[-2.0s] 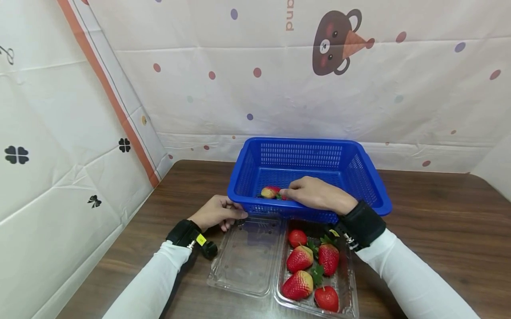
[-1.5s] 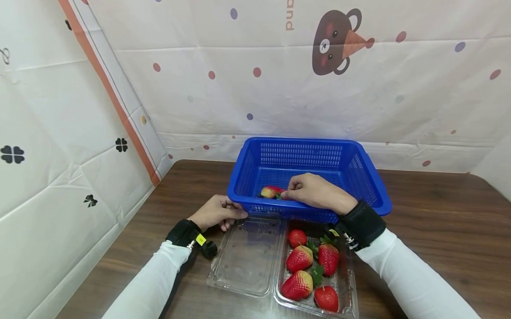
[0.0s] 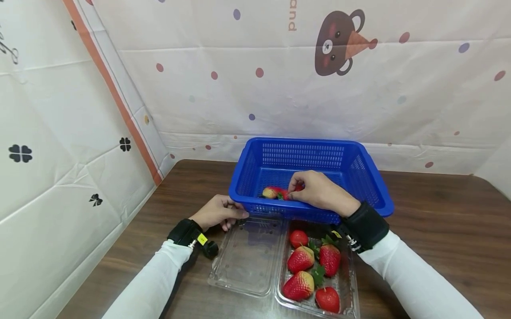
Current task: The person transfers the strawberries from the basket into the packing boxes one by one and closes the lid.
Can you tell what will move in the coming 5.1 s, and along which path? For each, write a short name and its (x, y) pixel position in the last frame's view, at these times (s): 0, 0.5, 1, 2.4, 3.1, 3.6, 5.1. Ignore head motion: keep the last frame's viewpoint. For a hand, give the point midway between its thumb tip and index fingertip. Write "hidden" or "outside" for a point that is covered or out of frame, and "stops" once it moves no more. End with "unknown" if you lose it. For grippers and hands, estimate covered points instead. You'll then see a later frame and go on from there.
red strawberry: (299, 187) (300, 184) (299, 185) (300, 194) (298, 208) (300, 219) (312, 255)
right hand: (292, 197) (293, 194) (293, 194) (291, 206) (290, 223) (293, 234) (309, 273)

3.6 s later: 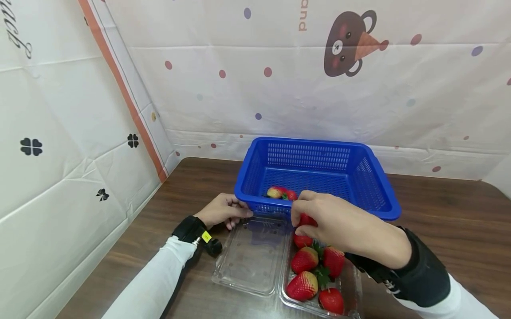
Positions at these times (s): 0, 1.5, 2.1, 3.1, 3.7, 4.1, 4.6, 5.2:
red strawberry: (307, 220) (318, 256) (317, 263) (316, 266) (317, 268) (320, 274) stops
right hand: (300, 235) (315, 274) (316, 281) (317, 284) (318, 280) (317, 276) (313, 269) (297, 248)

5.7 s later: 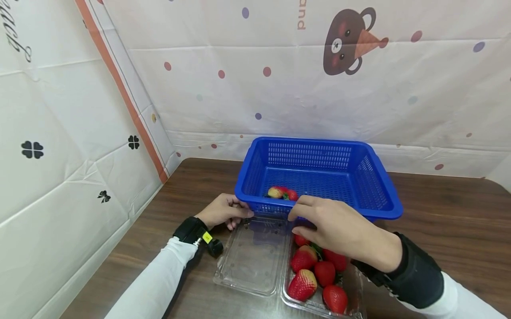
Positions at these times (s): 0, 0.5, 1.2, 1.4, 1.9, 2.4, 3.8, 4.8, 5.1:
right hand: (294, 230) (293, 213) (295, 198) (297, 196) (294, 193) (286, 192) (288, 201) (292, 204) (292, 205)

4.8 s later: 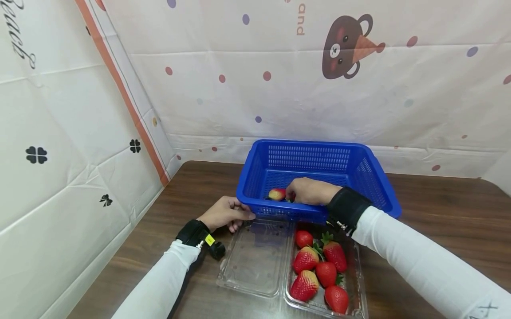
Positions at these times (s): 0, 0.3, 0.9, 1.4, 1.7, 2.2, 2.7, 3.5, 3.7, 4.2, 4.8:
red strawberry with green leaves: (291, 196) (291, 196) (293, 194) (294, 189) (295, 188) (296, 187) (296, 187) (305, 186) (305, 186) (309, 186) (321, 194)
right hand: (293, 206) (293, 206) (293, 204) (292, 198) (290, 196) (290, 194) (290, 193) (298, 192) (298, 192) (302, 192) (311, 201)

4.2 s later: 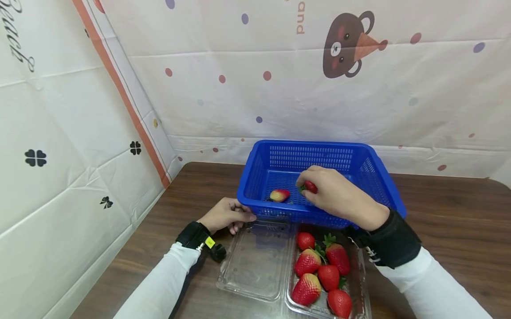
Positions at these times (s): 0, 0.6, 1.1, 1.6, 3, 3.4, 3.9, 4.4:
red strawberry with green leaves: (310, 187) (321, 195) (317, 204) (312, 223) (306, 241) stops
right hand: (303, 194) (312, 202) (308, 214) (304, 235) (300, 255) (301, 255) (301, 255) (305, 253)

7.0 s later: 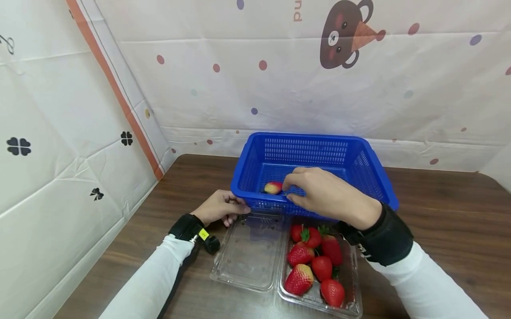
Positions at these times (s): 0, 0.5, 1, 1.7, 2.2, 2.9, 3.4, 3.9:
right hand: (287, 199) (287, 194) (280, 193) (277, 196) (273, 197) stops

